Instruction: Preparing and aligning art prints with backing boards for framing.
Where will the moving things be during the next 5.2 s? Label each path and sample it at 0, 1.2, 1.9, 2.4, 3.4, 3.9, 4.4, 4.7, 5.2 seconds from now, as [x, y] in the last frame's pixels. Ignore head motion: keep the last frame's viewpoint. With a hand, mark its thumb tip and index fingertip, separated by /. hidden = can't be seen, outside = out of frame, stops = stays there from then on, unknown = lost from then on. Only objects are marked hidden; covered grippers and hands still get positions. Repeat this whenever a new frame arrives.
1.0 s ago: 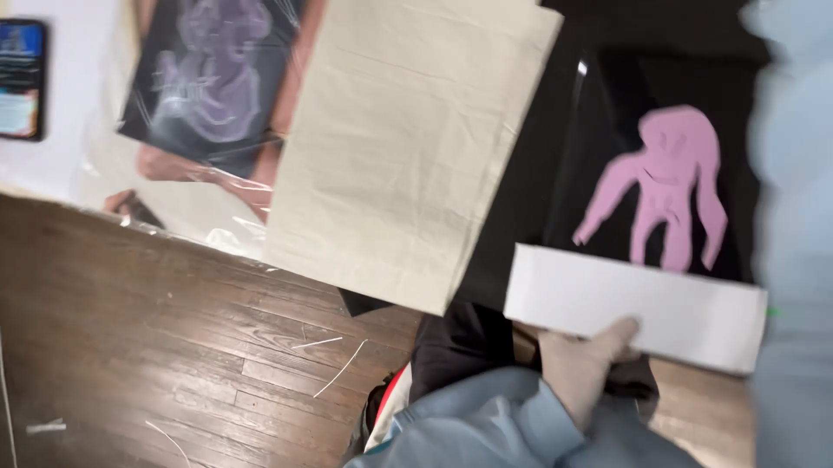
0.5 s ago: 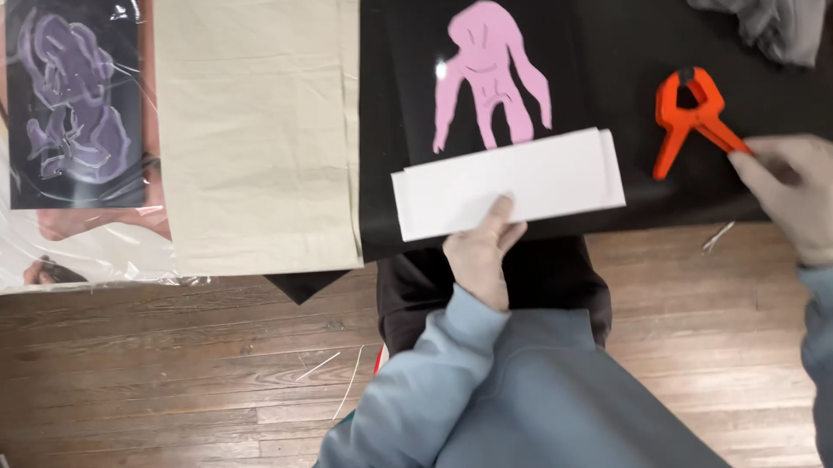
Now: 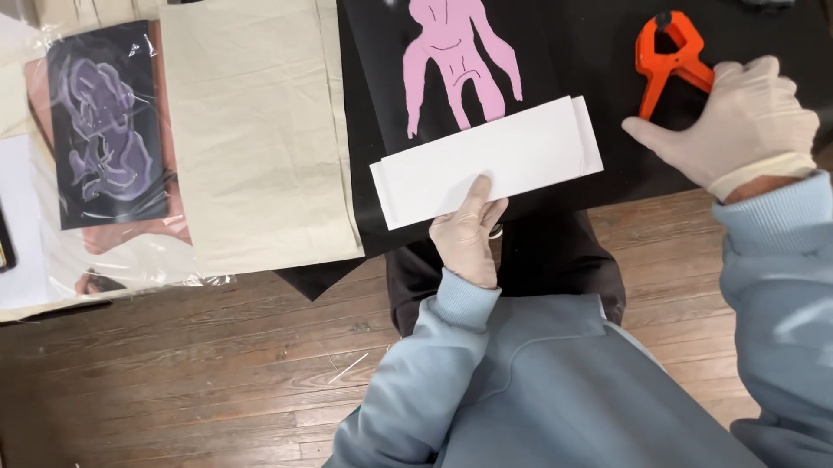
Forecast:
pink figure art print with white backing strips: [471, 88] [490, 104] [467, 95] [463, 73] outside outside outside outside outside
large orange spring clamp: [672, 62] [571, 219] [558, 221] [569, 194] [628, 34] [665, 71] [696, 78] [654, 151] [642, 182]
small orange spring clamp: hidden hidden hidden hidden outside outside [390, 136] [458, 200] [462, 182]
left hand: [481, 183]/[482, 182] [492, 205]/[493, 200] [480, 205]/[476, 192] [480, 186]/[472, 169] outside outside [409, 155]/[401, 144] [484, 213]/[468, 209] [497, 195]/[481, 198]
right hand: [632, 134]/[729, 84] [573, 279]/[560, 246] [638, 176]/[651, 138] [511, 222]/[479, 185] outside [614, 38]/[606, 17] [654, 12]/outside [606, 105]/[598, 59] [591, 144]/[591, 106]

